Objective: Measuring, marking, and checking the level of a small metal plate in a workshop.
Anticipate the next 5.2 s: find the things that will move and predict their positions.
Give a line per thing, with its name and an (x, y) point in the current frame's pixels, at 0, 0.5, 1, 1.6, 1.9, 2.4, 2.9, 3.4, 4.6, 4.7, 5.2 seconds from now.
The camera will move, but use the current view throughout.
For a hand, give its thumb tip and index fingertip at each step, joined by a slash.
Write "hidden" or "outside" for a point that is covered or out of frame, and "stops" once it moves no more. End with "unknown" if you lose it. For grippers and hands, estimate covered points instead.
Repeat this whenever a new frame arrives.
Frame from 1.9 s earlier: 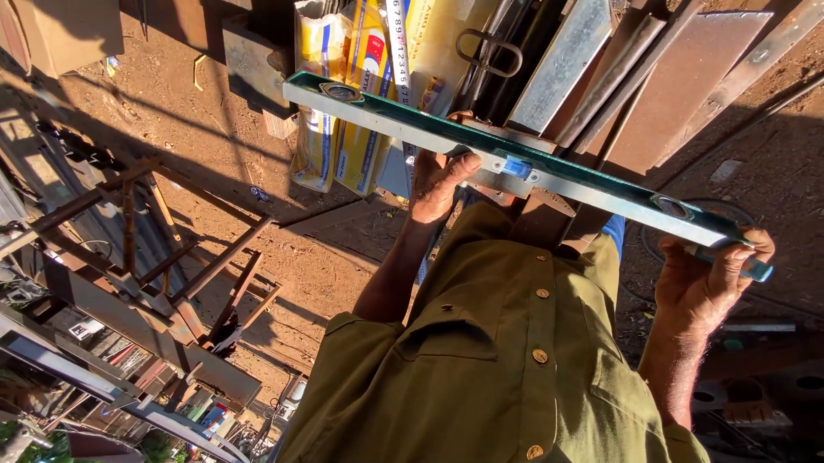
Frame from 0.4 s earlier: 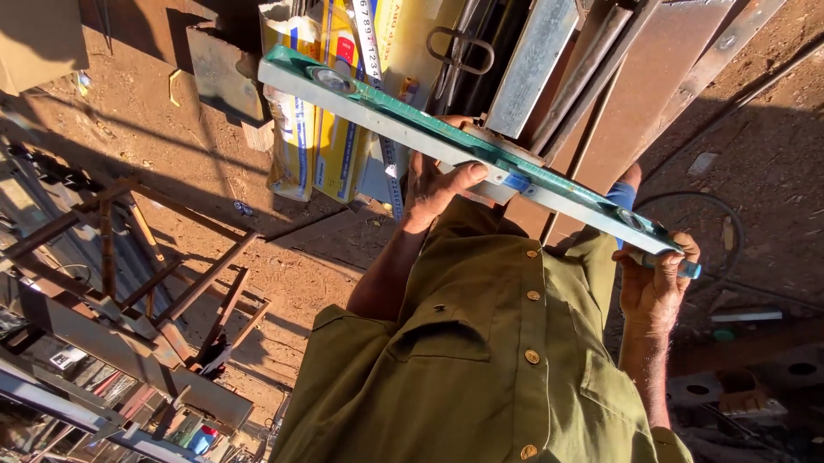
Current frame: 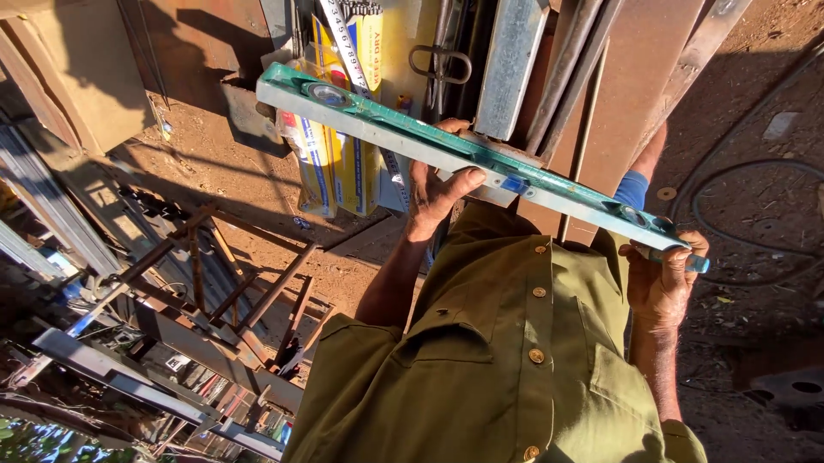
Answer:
green spirit level: (505, 175) (494, 171) (499, 173) (496, 173) (491, 174) (490, 176) (490, 175) (489, 172) (489, 168) (489, 168) (451, 145)
blue marker pen: (689, 262) (697, 272) (709, 273) (605, 245) (588, 250) (587, 253) (590, 252) (636, 222) (526, 177) (555, 188) (473, 143)
left hand: (478, 171)/(464, 125) (459, 166)/(452, 126) (460, 169)/(452, 128) (463, 168)/(455, 127) (457, 167)/(445, 127) (456, 169)/(445, 123) (459, 170)/(448, 125) (456, 165)/(442, 128) (469, 167)/(446, 128) (465, 167)/(443, 129) (468, 164)/(444, 121)
right hand: (682, 251)/(680, 237) (679, 264)/(681, 238) (702, 269)/(701, 240) (607, 238)/(619, 210) (569, 235)/(580, 210) (564, 236)/(577, 215) (566, 234)/(581, 214) (613, 229)/(620, 182) (516, 184)/(523, 173) (548, 195)/(554, 181) (486, 154)/(494, 139)

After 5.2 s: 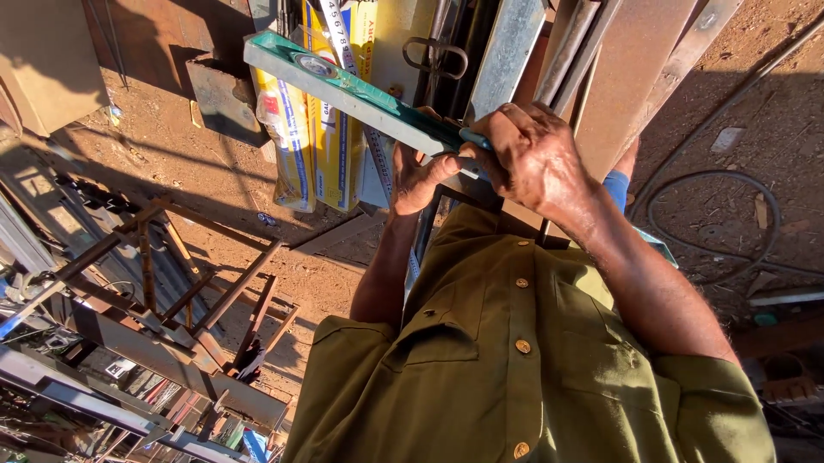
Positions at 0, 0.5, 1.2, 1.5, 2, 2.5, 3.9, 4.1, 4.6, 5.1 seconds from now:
green spirit level: (451, 139) (438, 134) (487, 167) (483, 162) (456, 143) (489, 167) (194, 25) (193, 30) (223, 52) (258, 60)
small grey metal plate: (472, 189) (478, 194) (476, 189) (473, 190) (472, 191) (476, 191) (539, 129) (550, 124) (556, 131) (514, 233)
blue marker pen: (474, 138) (454, 131) (625, 144) (515, 144) (477, 141) (631, 221) hidden hidden (280, 51) (560, 225)
left hand: (468, 158)/(444, 115) (469, 158)/(443, 112) (466, 159)/(442, 120) (465, 159)/(439, 119) (468, 158)/(442, 116) (455, 157)/(445, 124) (503, 105)/(526, 82) (539, 112)/(531, 80) (524, 107)/(537, 98) (474, 205)/(499, 198)
right hand: (487, 149)/(495, 134) (448, 147)/(468, 135) (611, 148)/(631, 141) (509, 142)/(520, 134) (470, 149)/(485, 137) (629, 228)/(632, 212) (306, 87)/(308, 58) (306, 95)/(307, 67) (329, 99)/(286, 74) (555, 267)/(560, 246)

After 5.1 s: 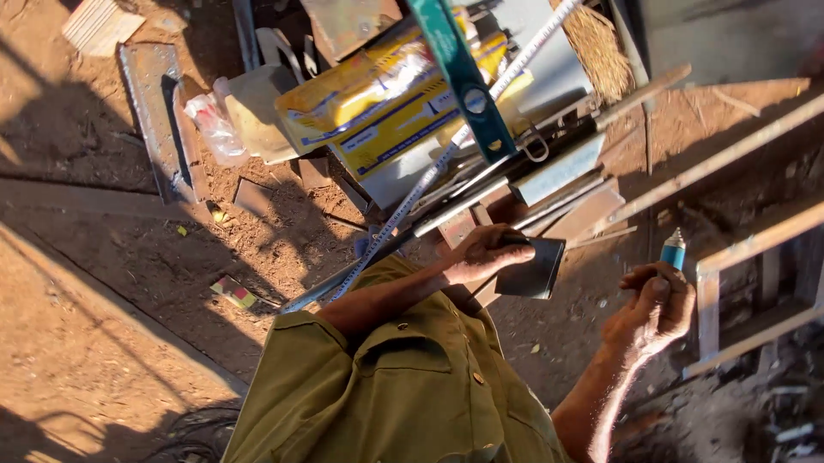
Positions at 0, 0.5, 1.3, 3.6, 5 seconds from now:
small grey metal plate: (530, 268) (572, 314) (530, 437) (561, 352) (572, 326)
blue marker pen: (672, 253) hidden hidden hidden (535, 422)
white measuring tape strip: (457, 139) (457, 139) (457, 139) outside (548, 401)
left hand: (516, 236)/(523, 241) (591, 290)/(569, 304) (532, 429)/(519, 393) (554, 347)/(562, 314) (581, 308)/(584, 287)
right hand: (654, 275)/(645, 268) (554, 352)/(550, 331) (507, 458)/(516, 448) outside (532, 404)/(529, 402)

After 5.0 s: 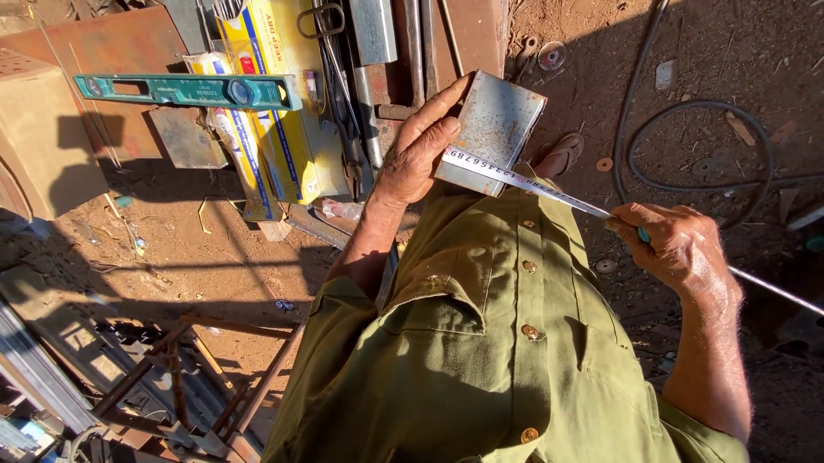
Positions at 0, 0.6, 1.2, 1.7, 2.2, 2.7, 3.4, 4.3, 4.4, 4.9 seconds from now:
small grey metal plate: (491, 134) (483, 150) (474, 155) (476, 151) (472, 132) (467, 133) (467, 135) (460, 136) (445, 141) (423, 240)
blue marker pen: (642, 234) (671, 226) (666, 209) (661, 207) (633, 235) (621, 236) (621, 237) (624, 239) hidden hidden
white measuring tape strip: (599, 212) (628, 201) (621, 183) (623, 182) (589, 222) (577, 218) (574, 220) (579, 219) (616, 204) (309, 233)
left hand: (453, 120)/(464, 81) (449, 133)/(463, 88) (443, 139)/(463, 100) (444, 133)/(463, 94) (433, 120)/(447, 78) (431, 118)/(445, 78) (431, 119)/(448, 80) (421, 119)/(435, 77) (415, 131)/(424, 87) (405, 229)/(402, 198)
right hand: (618, 218)/(612, 219) (639, 209)/(637, 208) (640, 193)/(638, 194) (635, 190)/(633, 190) (607, 227)/(602, 218) (594, 229)/(589, 219) (594, 232)/(589, 221) (601, 229)/(595, 218) (640, 214)/(633, 205) (322, 131)/(332, 122)

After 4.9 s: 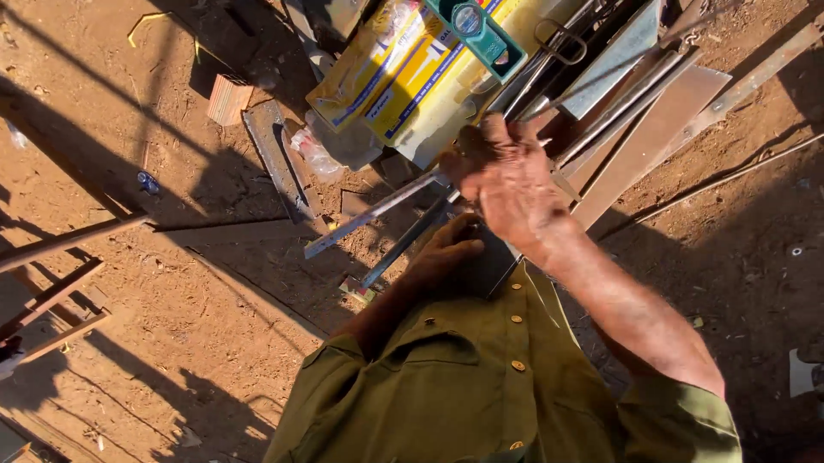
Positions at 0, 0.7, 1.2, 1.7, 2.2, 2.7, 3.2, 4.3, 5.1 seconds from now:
small grey metal plate: (487, 264) (459, 270) (514, 216) (520, 195) (501, 177) (500, 181) (477, 180) (489, 175) (489, 175)
blue marker pen: hidden hidden (549, 249) (548, 247) (553, 299) (515, 264) (509, 257) stops
white measuring tape strip: (418, 185) (409, 104) stops
thin metal rod: (618, 146) (618, 146) (618, 146) (600, 175) (604, 204) (531, 146) (532, 158) (535, 148) (540, 141)
left hand: (485, 246)/(491, 219) (463, 246)/(462, 230) (500, 216)/(502, 193) (510, 188)/(504, 178) (495, 166)/(492, 147) (504, 173)/(494, 156) (477, 191)/(449, 150) (520, 180)/(492, 157) (519, 186)/(493, 158)
right hand: (522, 129)/(535, 131) (465, 215)/(470, 184) (538, 234)/(549, 243) (538, 237)/(548, 242) (538, 287)/(543, 276) (499, 253)/(502, 242) (496, 245)/(498, 233) (498, 242)/(504, 226) (492, 243)/(499, 228)

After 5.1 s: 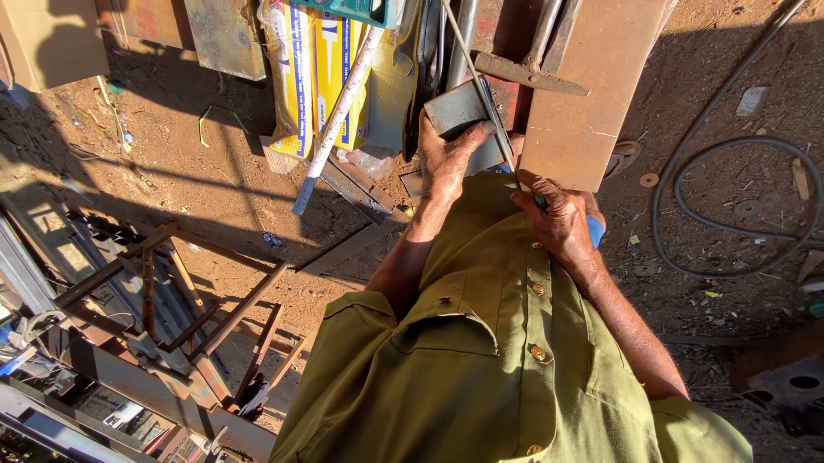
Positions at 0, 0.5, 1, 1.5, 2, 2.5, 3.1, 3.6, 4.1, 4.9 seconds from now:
blue marker pen: (539, 201) (538, 202) (539, 202) (611, 188) (615, 155) (620, 154) (518, 102) (512, 108) (531, 190) (613, 173)
thin metal rod: (472, 71) (477, 76) (480, 83) (484, 94) (488, 96) (490, 92) (490, 77) (493, 81) (493, 91) (650, 78)
left hand: (506, 121)/(464, 103) (504, 117)/(461, 95) (488, 127)/(454, 93) (489, 128)/(453, 97) (492, 128)/(457, 98) (494, 127)/(459, 99) (512, 112)/(473, 102) (497, 125)/(465, 104) (491, 126)/(458, 96) (463, 115)/(448, 94)
right hand: (516, 195)/(518, 173) (511, 194)/(514, 170) (515, 198)/(517, 173) (576, 183)/(589, 145) (599, 166)/(620, 135) (618, 162)/(626, 144) (513, 99)/(522, 102) (507, 105)/(518, 101) (530, 186)/(540, 194) (601, 172)/(608, 183)

